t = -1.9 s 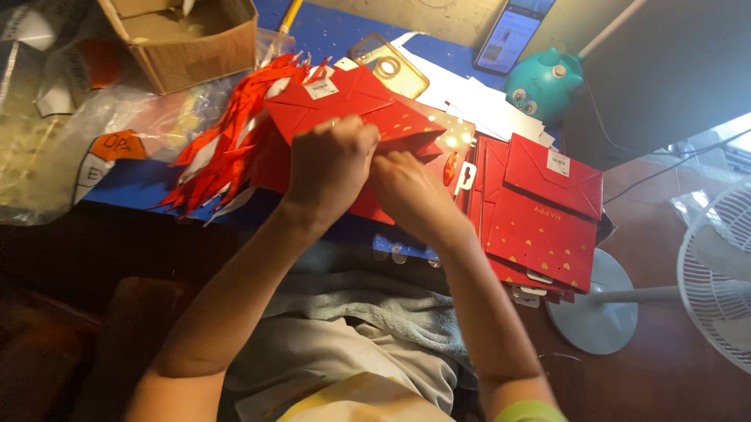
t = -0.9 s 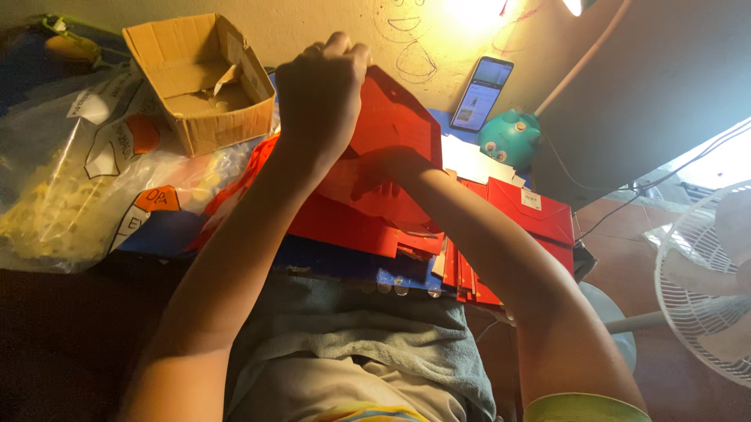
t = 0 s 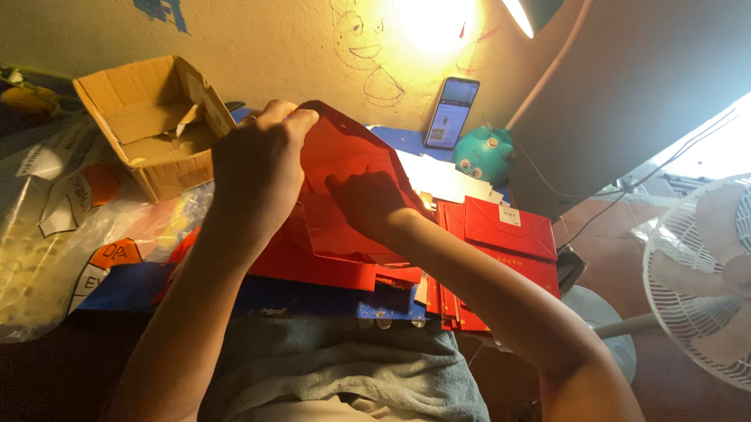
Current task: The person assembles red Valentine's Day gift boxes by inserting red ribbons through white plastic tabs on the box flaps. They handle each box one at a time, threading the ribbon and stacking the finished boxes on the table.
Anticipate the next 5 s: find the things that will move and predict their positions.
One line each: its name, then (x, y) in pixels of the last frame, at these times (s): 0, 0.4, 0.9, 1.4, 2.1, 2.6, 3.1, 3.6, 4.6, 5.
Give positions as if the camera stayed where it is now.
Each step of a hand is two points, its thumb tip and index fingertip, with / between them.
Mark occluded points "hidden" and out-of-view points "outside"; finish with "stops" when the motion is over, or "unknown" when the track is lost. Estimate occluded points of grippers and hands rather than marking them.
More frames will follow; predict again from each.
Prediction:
red gift bag with gold hearts: (346, 188) (359, 183) (359, 171) (336, 198) (325, 211) (339, 211) (357, 243) (358, 244) (382, 243) (490, 257)
white cardboard insert: hidden hidden (477, 247) (499, 187) (444, 173) stops
left hand: (285, 136)/(311, 115) (292, 143)/(316, 113) (283, 144)/(312, 120) (344, 243)/(349, 236) (444, 259)/(445, 241) (296, 196)/(268, 161) (314, 214)/(292, 179) (323, 222)/(308, 188) (330, 224)/(322, 192) (434, 258)/(428, 207)
right hand: (343, 201)/(340, 194) (388, 208)/(378, 200) (472, 218)/(475, 215) (508, 210)/(511, 209) (458, 189)/(445, 184) (396, 180)/(391, 167) (405, 211)/(408, 186) (412, 212)/(409, 197) (431, 241)/(446, 214) (542, 253)/(556, 228)

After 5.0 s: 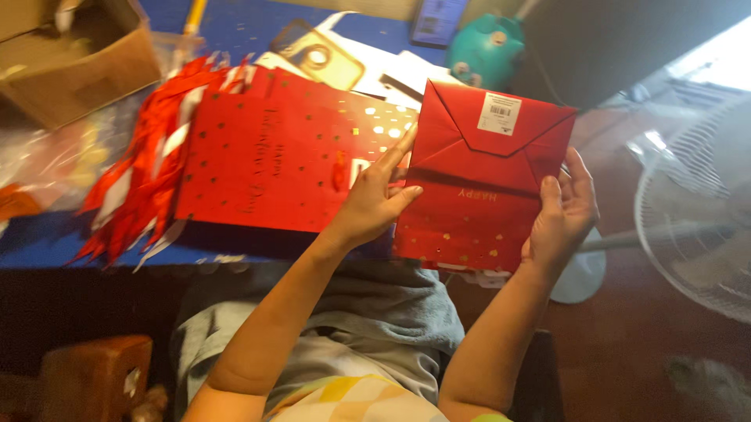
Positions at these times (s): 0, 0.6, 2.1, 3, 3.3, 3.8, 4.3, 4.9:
red gift bag with gold hearts: (481, 182) (490, 195) stops
red ribbon handle: (340, 172) (340, 172) (329, 158) (328, 156) (334, 160) (335, 182) (319, 200) (317, 205)
left hand: (416, 192)/(412, 126) (424, 199)/(433, 180) (332, 151)/(323, 154) (321, 165)/(318, 168) (327, 153)/(318, 155) (336, 148)/(328, 150) (335, 161)/(331, 161) (336, 147)/(327, 151)
right hand: (546, 181)/(567, 151) (459, 179)/(456, 164) (360, 142)/(353, 129) (340, 154)/(343, 144) (344, 158)/(348, 149) stops

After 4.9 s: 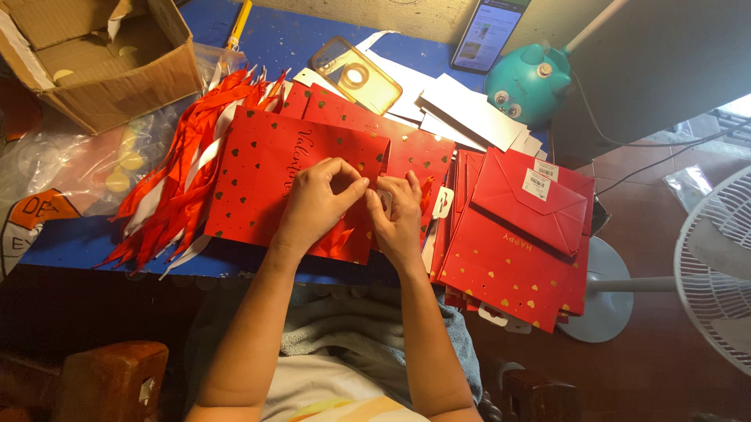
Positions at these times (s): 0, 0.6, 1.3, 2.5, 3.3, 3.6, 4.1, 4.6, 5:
red ribbon handle: (339, 236) (339, 238) (331, 241) (324, 252) (333, 245) (325, 249) (265, 185) (264, 177) (264, 175)
left hand: (365, 180)/(355, 183) (365, 195)/(359, 198) (367, 185)/(361, 185) (362, 186)/(358, 188) (362, 190)/(356, 189) (301, 159)/(298, 147) (360, 234)/(350, 226) (357, 190)/(348, 190) (347, 189)/(343, 185)
right hand: (368, 192)/(374, 182) (370, 194)/(376, 184) (370, 194)/(375, 182) (371, 191)/(372, 190) (373, 197)/(377, 186) (378, 195)/(377, 179) (378, 189)/(383, 168) (377, 199)/(374, 182) (368, 211)/(368, 193)

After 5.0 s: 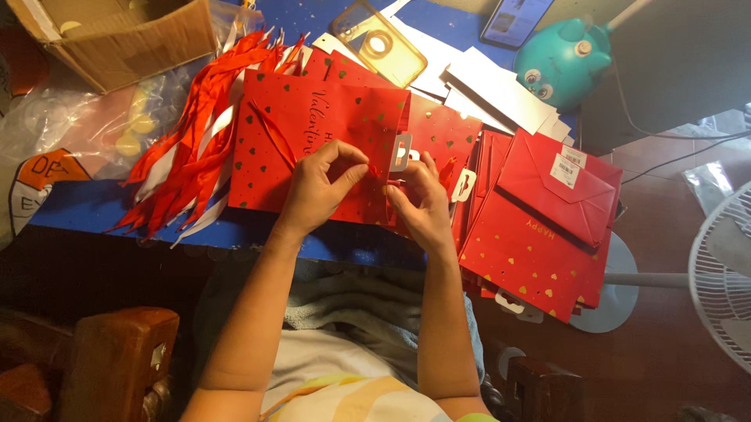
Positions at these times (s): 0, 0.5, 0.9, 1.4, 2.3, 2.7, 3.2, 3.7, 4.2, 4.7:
red ribbon handle: (282, 147) (282, 147) (282, 147) (282, 147) (267, 177) (264, 188) (266, 208) (271, 209) stops
left hand: (367, 166)/(363, 162) (374, 185)/(367, 179) (373, 183)/(369, 173) (370, 182)/(367, 174) (368, 186)/(372, 173) (371, 187)/(373, 172) (371, 186)/(375, 170) (369, 187)/(376, 171) (367, 189)/(377, 171) (367, 192)/(377, 174)
right hand: (386, 191)/(388, 171) (384, 190)/(380, 176) (386, 185)/(384, 174) (398, 184)/(396, 168) (396, 183)/(395, 163) (395, 178)/(396, 167) (389, 188)/(391, 174) (400, 180)/(402, 162) (396, 180)/(400, 172) (390, 188)/(393, 177)

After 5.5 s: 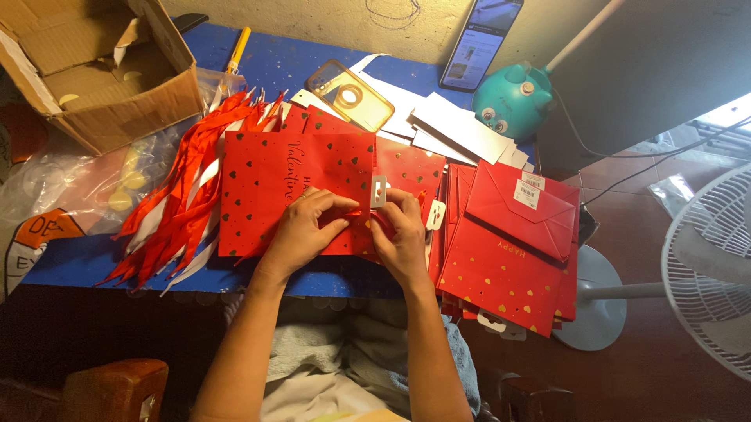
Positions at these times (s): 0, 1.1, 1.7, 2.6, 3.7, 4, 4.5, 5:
left hand: (348, 223)/(355, 205) (354, 218)/(351, 212) (354, 217)/(348, 213) (353, 223)/(352, 211) (348, 230)/(343, 221) (348, 226)/(341, 219) (349, 229)/(347, 214) (349, 220)/(345, 213)

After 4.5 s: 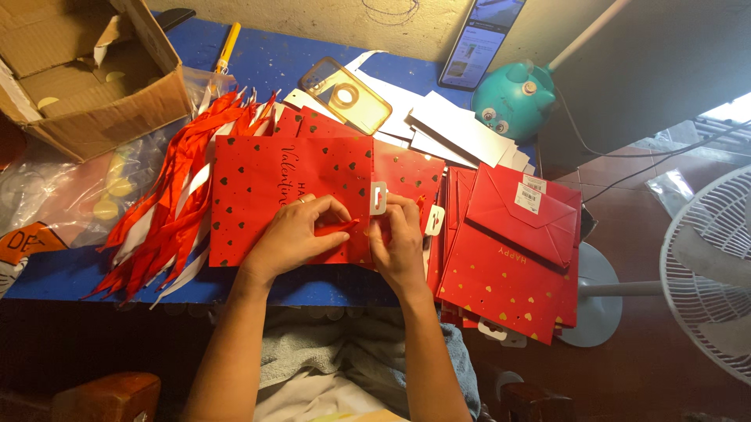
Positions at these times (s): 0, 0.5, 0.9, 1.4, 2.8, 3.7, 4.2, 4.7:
red ribbon handle: (338, 229) (338, 223) (337, 222) (347, 221) stops
left hand: (347, 237)/(344, 221) (347, 228)/(342, 219) (345, 225)/(341, 218) (345, 224)/(340, 217) (348, 224)/(341, 218) (353, 223)/(346, 219) (359, 220)/(350, 215) (351, 221)/(347, 216)

